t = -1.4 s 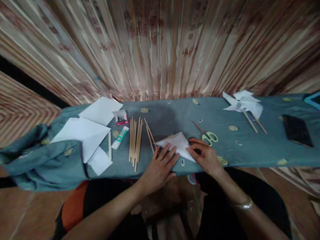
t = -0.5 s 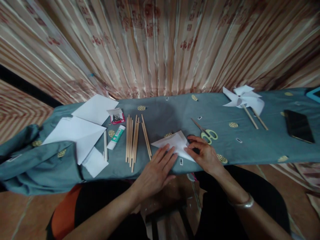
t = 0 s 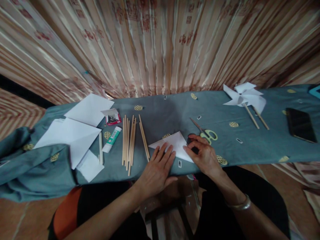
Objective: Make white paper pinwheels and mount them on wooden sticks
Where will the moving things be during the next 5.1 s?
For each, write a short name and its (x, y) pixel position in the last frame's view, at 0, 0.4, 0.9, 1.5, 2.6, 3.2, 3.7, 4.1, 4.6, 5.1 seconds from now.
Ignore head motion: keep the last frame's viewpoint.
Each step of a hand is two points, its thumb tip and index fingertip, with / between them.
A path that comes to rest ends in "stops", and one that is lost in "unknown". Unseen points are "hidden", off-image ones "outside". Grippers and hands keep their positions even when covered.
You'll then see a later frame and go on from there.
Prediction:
left hand: (178, 180)/(176, 153) (178, 178)/(176, 153) (177, 178)/(175, 152) (177, 177)/(176, 152) (159, 176)/(161, 155) (135, 157)/(138, 148) (173, 176)/(173, 155) (167, 174)/(165, 153) (161, 172)/(157, 151) (160, 171)/(157, 152)
right hand: (186, 146)/(187, 150) (186, 146)/(188, 149) (186, 145)/(188, 150) (178, 150)/(184, 137) (177, 153)/(182, 138) (177, 153)/(182, 138) (176, 151)/(183, 135) (177, 152)/(185, 135) (194, 159)/(195, 143) (196, 156)/(192, 149)

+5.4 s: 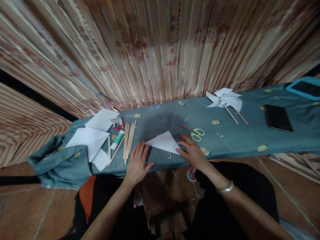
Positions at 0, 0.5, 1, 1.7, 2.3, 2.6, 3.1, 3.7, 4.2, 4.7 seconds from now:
white square paper sheet: (165, 142) (163, 143) (164, 141) (164, 141) (167, 142) (165, 147) (161, 147) (158, 145) (159, 142) (157, 142)
left hand: (154, 162)/(149, 145) (154, 160)/(148, 144) (155, 146)/(152, 135) (152, 146)/(154, 138) (157, 155)/(163, 151) (149, 154)/(155, 153) (155, 159)/(160, 156) (152, 154)/(154, 150) (156, 156)/(159, 145) (166, 165)/(163, 148)
right hand: (177, 149)/(176, 145) (174, 145)/(173, 142) (173, 146)/(172, 140) (170, 137)/(168, 143) (174, 136)/(171, 138) (181, 147)/(172, 144) (174, 153)/(166, 153) (167, 145)/(168, 147) (167, 140)/(168, 142) (166, 139)/(167, 142)

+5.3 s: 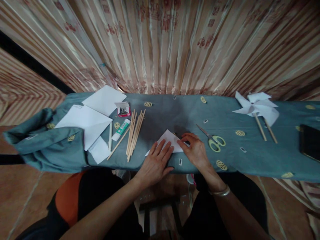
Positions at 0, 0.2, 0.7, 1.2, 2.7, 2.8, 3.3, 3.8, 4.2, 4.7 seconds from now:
white square paper sheet: (168, 141) (168, 142) (168, 141) (170, 142) (175, 142) (176, 141) (176, 139) (163, 123) (158, 113) (154, 107)
green-handled scissors: (212, 139) (212, 139) (212, 139) (212, 139) (212, 139) (212, 139) (212, 139) (209, 139) (201, 137) (180, 146)
left hand: (173, 169)/(173, 149) (174, 168)/(173, 148) (174, 171)/(173, 149) (172, 170)/(171, 148) (153, 150)/(151, 136) (162, 150)/(161, 143) (164, 140)/(161, 140) (154, 126)/(151, 125) (145, 118)/(145, 120) (140, 113)/(140, 114)
right hand: (179, 139)/(180, 143) (179, 140)/(180, 143) (174, 144)/(179, 136) (179, 148)/(183, 137) (197, 146)/(194, 145) (199, 146)/(195, 145) (200, 144)/(195, 144) (214, 142)/(211, 138) (202, 142)/(200, 137) (180, 152)/(176, 144)

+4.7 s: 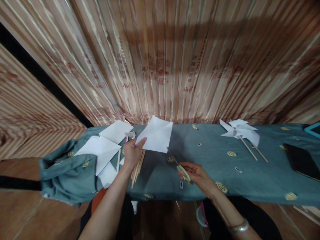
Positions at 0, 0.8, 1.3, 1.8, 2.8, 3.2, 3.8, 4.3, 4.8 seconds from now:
white square paper sheet: (156, 135) (158, 134) (162, 137) (163, 137) (163, 137) (163, 137) (165, 139) (167, 141) (168, 142)
left hand: (146, 139)/(146, 141) (149, 139)/(147, 141) (152, 142)/(151, 146) (153, 142)/(152, 145) (153, 143)/(152, 144) (153, 142)/(152, 144) (154, 145)/(154, 146) (157, 146)/(155, 151) (157, 147)/(155, 151)
right hand: (179, 171)/(176, 166) (183, 178)/(173, 169) (182, 178)/(173, 169) (182, 177)/(174, 169) (180, 178)/(173, 170) (179, 177)/(173, 170) (178, 177)/(173, 170) (178, 176)/(173, 170) (178, 175)/(174, 173)

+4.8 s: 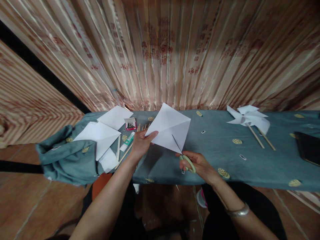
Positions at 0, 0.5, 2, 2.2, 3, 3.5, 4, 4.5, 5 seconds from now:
white square paper sheet: (170, 127) (170, 129) (170, 129) (164, 125) (182, 159) (182, 155) (176, 136) (168, 132) (155, 122)
green-handled scissors: (182, 155) (182, 155) (183, 156) (185, 158) (205, 146) (205, 143) (199, 139) (191, 142) (180, 159)
left hand: (158, 132)/(156, 137) (160, 133)/(156, 139) (159, 133)/(157, 137) (154, 131)/(153, 133) (170, 154)/(164, 158) (170, 142)/(168, 145) (177, 144)/(175, 140) (169, 139)/(164, 131) (159, 130)/(156, 127)
right hand: (180, 162)/(176, 159) (180, 161)/(178, 160) (180, 162)/(176, 160) (184, 168)/(181, 165) (198, 155)/(197, 143) (198, 154)/(197, 144) (189, 142)/(191, 136) (182, 143)/(183, 138) (176, 166)/(172, 161)

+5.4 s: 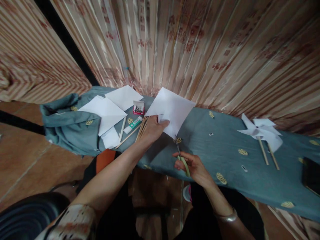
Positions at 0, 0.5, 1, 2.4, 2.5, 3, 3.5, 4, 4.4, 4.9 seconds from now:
white square paper sheet: (170, 111) (174, 113) (175, 115) (175, 115) (175, 115) (175, 114) (176, 116) (177, 118) (178, 119) (179, 120)
left hand: (169, 122)/(167, 120) (171, 124)/(171, 123) (172, 126)/(172, 124) (171, 126)/(171, 124) (171, 126)/(171, 124) (171, 126)/(170, 123) (172, 127)/(171, 125) (172, 129)/(171, 127) (173, 130)/(172, 126) (174, 131)/(173, 130)

